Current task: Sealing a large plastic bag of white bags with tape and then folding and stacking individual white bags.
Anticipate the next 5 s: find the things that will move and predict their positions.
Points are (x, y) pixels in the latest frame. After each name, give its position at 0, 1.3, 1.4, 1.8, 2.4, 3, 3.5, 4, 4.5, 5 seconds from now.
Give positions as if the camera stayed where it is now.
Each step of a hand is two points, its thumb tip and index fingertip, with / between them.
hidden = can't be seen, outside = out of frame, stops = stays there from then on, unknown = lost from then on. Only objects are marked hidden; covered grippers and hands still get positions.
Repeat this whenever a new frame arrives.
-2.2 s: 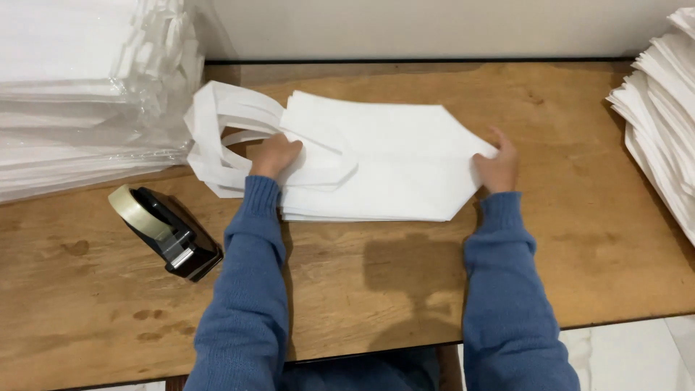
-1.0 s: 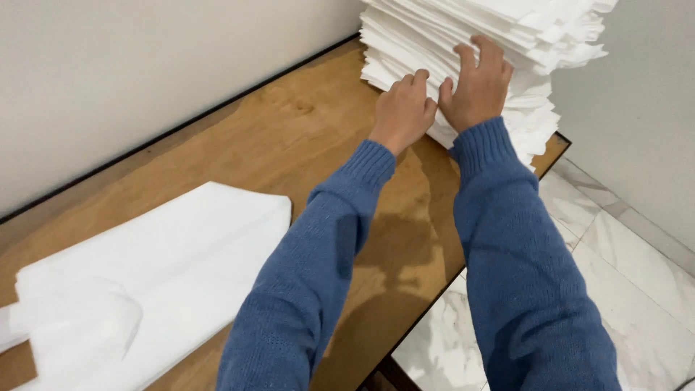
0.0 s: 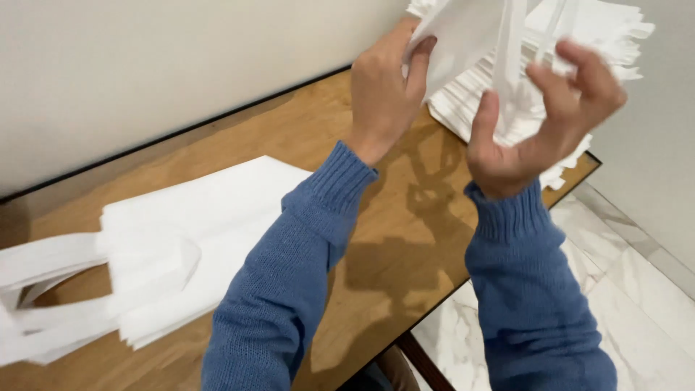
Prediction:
small bunch of white tote bags: (472, 33) (226, 171) (210, 190) (222, 225) (211, 231) (217, 228) stops
small bunch of white tote bags: hidden hidden hidden hidden hidden hidden (539, 18) (568, 40) (392, 95) (220, 179)
left hand: (426, 39)/(428, 31) (126, 269)/(76, 239) (106, 267)/(50, 247) (28, 278)/outside (232, 239)/(209, 207) (474, 109)/(479, 89) (540, 72)/(573, 31) (560, 38)/(568, 34) (241, 196)/(210, 161) (184, 279)/(166, 241)
right hand: (496, 90)/(531, 70) (251, 232)/(243, 210) (235, 249)/(224, 229) (197, 309)/(183, 293) (221, 276)/(226, 276) (486, 123)/(486, 113) (559, 96)/(567, 76) (494, 83)/(586, 61) (399, 155)/(398, 121) (230, 223)/(219, 199)

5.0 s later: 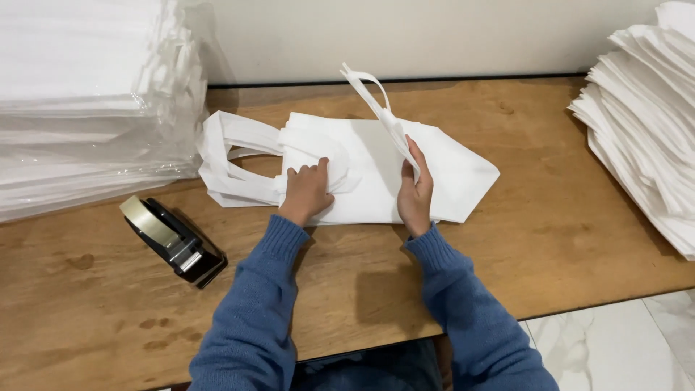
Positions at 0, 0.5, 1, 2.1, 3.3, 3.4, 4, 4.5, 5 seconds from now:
small bunch of white tote bags: (391, 128) (354, 133) (372, 169) (361, 171) stops
small bunch of white tote bags: hidden hidden hidden hidden outside outside (548, 114) (395, 129) (382, 139)
left hand: (326, 198)/(325, 162) (249, 140)/(251, 142) (333, 166)/(309, 136) (630, 168)/(638, 156) outside outside (435, 159)/(416, 112) (324, 200)/(320, 146) (309, 182)/(233, 103)
right hand: (411, 158)/(407, 137) (364, 183)/(363, 149) (299, 223)/(316, 185) (636, 167)/(647, 156) outside (694, 162)/outside (527, 159)/(544, 146) (404, 161)/(409, 166) (392, 180)/(385, 173)

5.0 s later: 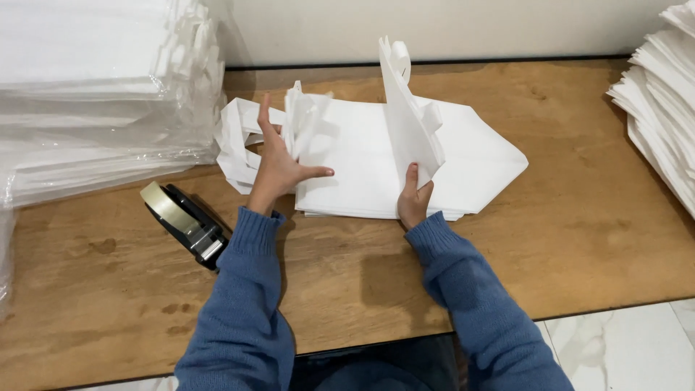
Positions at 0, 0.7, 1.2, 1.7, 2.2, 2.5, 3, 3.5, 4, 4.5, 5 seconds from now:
stack of white tote bags: (378, 163) (378, 163) (379, 157) (377, 163) (401, 128) (415, 108) (409, 116) (401, 116) (385, 162) (379, 160) (378, 170)
small bunch of white tote bags: (410, 125) (395, 157) hidden hidden hidden hidden hidden hidden hidden hidden hidden
left hand: (336, 170)/(260, 86) (379, 166)/(371, 169) (320, 155)/(294, 144) (322, 150)/(300, 144) (330, 143)/(326, 119) (335, 128)/(327, 118) (337, 133)/(321, 113) (336, 129)/(321, 116) (306, 130)/(308, 136) (494, 207)/(489, 172) (505, 157)/(488, 144)
right hand: (420, 169)/(411, 161) (347, 216)/(350, 183) (463, 152)/(488, 138) (468, 176)/(483, 160) (514, 148)/(535, 120) (523, 138)/(551, 126) (516, 143)/(536, 121) (507, 137)/(529, 121) (488, 164)/(496, 153) (489, 160)/(493, 154) (485, 159)/(486, 160)

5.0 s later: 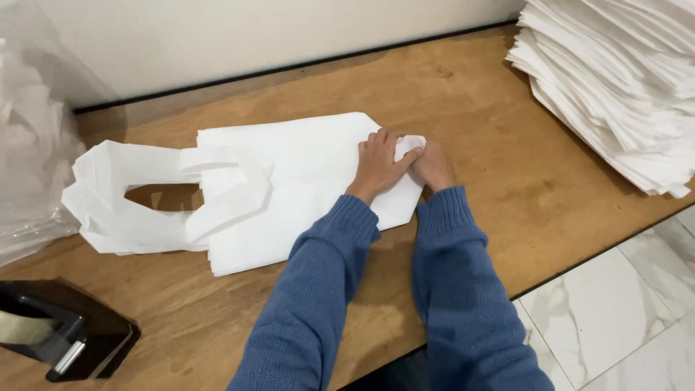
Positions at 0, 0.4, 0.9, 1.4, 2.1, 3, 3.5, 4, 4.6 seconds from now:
left hand: (420, 150)/(403, 138) (414, 139)/(403, 135) (427, 165)/(399, 125) (380, 139)/(392, 125) (394, 156)/(390, 125) (404, 153)/(401, 132) (423, 159)/(404, 151) (398, 159)/(411, 122) (403, 157)/(406, 118)
right hand: (404, 154)/(407, 154) (422, 155)/(432, 149) (416, 133)/(415, 117) (427, 156)/(432, 148) (421, 148)/(436, 142) (424, 145)/(435, 131) (422, 129)/(418, 124) (430, 149)/(430, 146) (418, 149)/(432, 137)

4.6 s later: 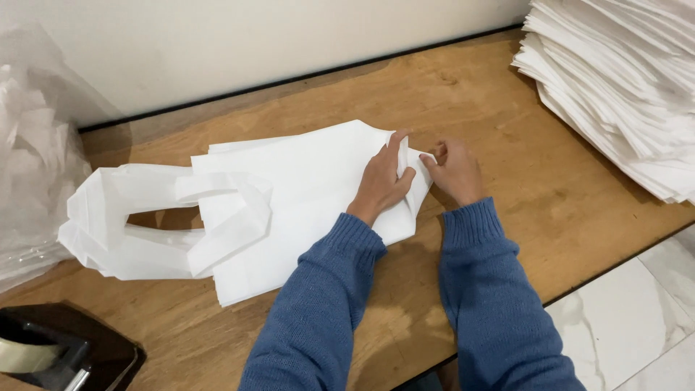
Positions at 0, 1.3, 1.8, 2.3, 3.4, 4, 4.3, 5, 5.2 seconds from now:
stack of white tote bags: (295, 209) (298, 207) (296, 206) (295, 202) (304, 193) stops
white tote bag: hidden hidden hidden hidden hidden outside outside (486, 24) (339, 48)
left hand: (409, 168)/(410, 129) (410, 168)/(418, 138) (413, 169)/(406, 147) (409, 166)/(406, 141) (565, 101)/(578, 75) (675, 73)/outside (662, 54)/outside (507, 143)/(466, 107) (208, 182)/(210, 158)
right hand: (424, 159)/(437, 146) (425, 154)/(431, 149) (427, 151)/(437, 136) (421, 138)/(418, 136) (581, 92)/(601, 65) outside outside (416, 116)/(508, 47) (383, 147)/(359, 111)

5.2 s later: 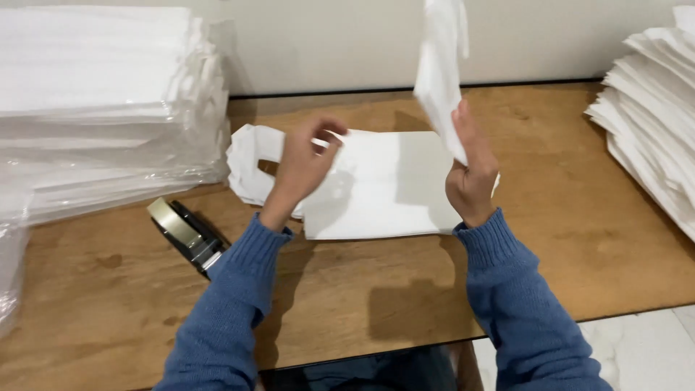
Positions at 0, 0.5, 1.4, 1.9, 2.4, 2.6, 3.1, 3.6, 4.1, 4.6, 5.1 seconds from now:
white tote bag: (442, 71) (382, 176) (349, 183) (349, 183) (349, 183) (349, 183) hidden hidden hidden hidden hidden
white tote bag: outside outside outside outside (668, 58) (486, 88) (373, 172) (376, 180) stops
left hand: (336, 142)/(344, 126) (415, 150)/(419, 138) outside outside (609, 83)/(623, 74) (430, 109)/(432, 114) (284, 182)/(251, 152) (328, 218)/(318, 184) (234, 142)/(232, 151) (314, 149)/(298, 134) (284, 198)/(294, 181)
right hand: (465, 142)/(455, 113) (361, 226)/(368, 196) outside outside (662, 88)/outside (438, 172)/(479, 104) (367, 217)/(350, 196) (353, 242)/(351, 206) (348, 240)/(354, 204) (345, 232)/(357, 195) (304, 240)/(311, 182)

